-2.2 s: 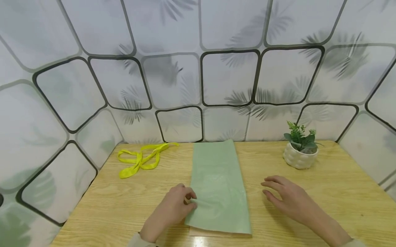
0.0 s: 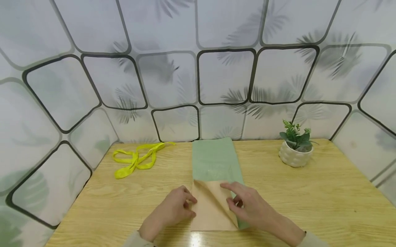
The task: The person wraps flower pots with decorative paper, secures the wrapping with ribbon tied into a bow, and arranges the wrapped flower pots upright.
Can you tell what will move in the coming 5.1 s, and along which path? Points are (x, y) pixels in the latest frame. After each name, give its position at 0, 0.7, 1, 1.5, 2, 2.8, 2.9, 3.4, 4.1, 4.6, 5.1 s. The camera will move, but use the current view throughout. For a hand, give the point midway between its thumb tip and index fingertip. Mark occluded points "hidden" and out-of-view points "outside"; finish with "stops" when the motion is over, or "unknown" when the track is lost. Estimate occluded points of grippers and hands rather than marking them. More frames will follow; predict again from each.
green and peach wrapping paper: (216, 183) (214, 187) (215, 187) (216, 188) (218, 186) (223, 184) (223, 184) (224, 184) stops
left hand: (196, 209) (187, 210) (189, 206) (189, 210) (184, 209) stops
right hand: (223, 192) (242, 191) (246, 189) (253, 187) (263, 189) (278, 195) (279, 196) (279, 205) (279, 215) (261, 204) (261, 207)

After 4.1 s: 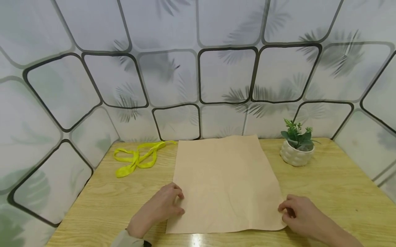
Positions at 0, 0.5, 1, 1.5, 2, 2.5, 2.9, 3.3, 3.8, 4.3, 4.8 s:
left hand: (183, 207) (185, 207) (184, 207) (187, 208) (189, 216) stops
right hand: (280, 214) (262, 203) (262, 206) (280, 172) (307, 151) (299, 147) (301, 145) (302, 147) (301, 146) (301, 147) (297, 149)

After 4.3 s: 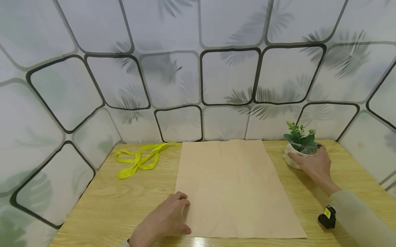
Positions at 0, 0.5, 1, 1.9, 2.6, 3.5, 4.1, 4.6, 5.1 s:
white flower pot with green plant: (301, 151) (296, 154) (289, 153) (269, 158) (253, 163) (222, 162) (210, 163) stops
left hand: (191, 219) (191, 219) (191, 221) (192, 222) (192, 223) (192, 223) (191, 223) (191, 223) (199, 205)
right hand: (305, 149) (301, 151) (292, 151) (268, 157) (253, 162) (225, 160) (212, 161) stops

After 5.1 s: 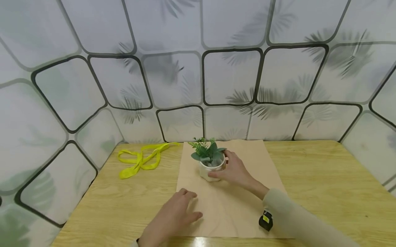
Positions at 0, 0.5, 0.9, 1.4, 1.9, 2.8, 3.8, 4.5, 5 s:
white flower pot with green plant: (211, 163) (211, 163) (210, 164) (210, 163) (205, 160) (200, 159) (201, 159) (196, 162) (195, 163)
left hand: (200, 205) (207, 168) (210, 163) (210, 162) (204, 160) (197, 160) (201, 159) (201, 166) (202, 173)
right hand: (213, 162) (230, 163) (233, 163) (233, 164) (228, 161) (215, 158) (213, 155) (207, 158) (205, 159)

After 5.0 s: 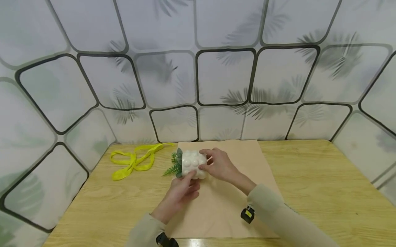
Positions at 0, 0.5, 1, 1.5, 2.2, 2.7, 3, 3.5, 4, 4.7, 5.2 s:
green and peach wrapping paper: (223, 189) (223, 189) (223, 189) (223, 189) (223, 189) (223, 189) (223, 189) (223, 189) (228, 186) (232, 186) (232, 185)
white flower pot with green plant: (189, 164) (188, 164) (188, 166) (191, 168) (192, 169) (193, 166) (193, 166) (193, 166) (194, 166) stops
left hand: (196, 174) (192, 178) (186, 181) (193, 168) (192, 170) (195, 166) (195, 166) (195, 166) (196, 166) (199, 166) (195, 167)
right hand: (199, 160) (198, 162) (198, 166) (198, 170) (244, 171) (252, 174) (258, 169) (269, 175) (272, 170) (275, 168) (271, 156)

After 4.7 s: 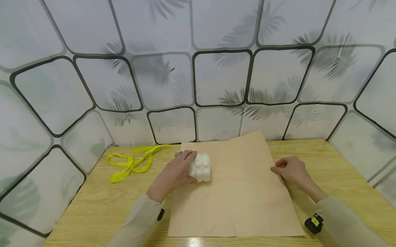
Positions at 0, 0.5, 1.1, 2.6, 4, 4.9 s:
green and peach wrapping paper: (230, 186) (230, 185) (221, 187) (207, 186) (192, 184) (194, 184)
white flower pot with green plant: (196, 167) (195, 168) (195, 168) (189, 174) hidden hidden
left hand: (197, 167) (193, 168) (197, 164) (189, 157) (178, 158) (191, 157)
right hand: (273, 168) (269, 156) (242, 152) (215, 160) (206, 162) (206, 162)

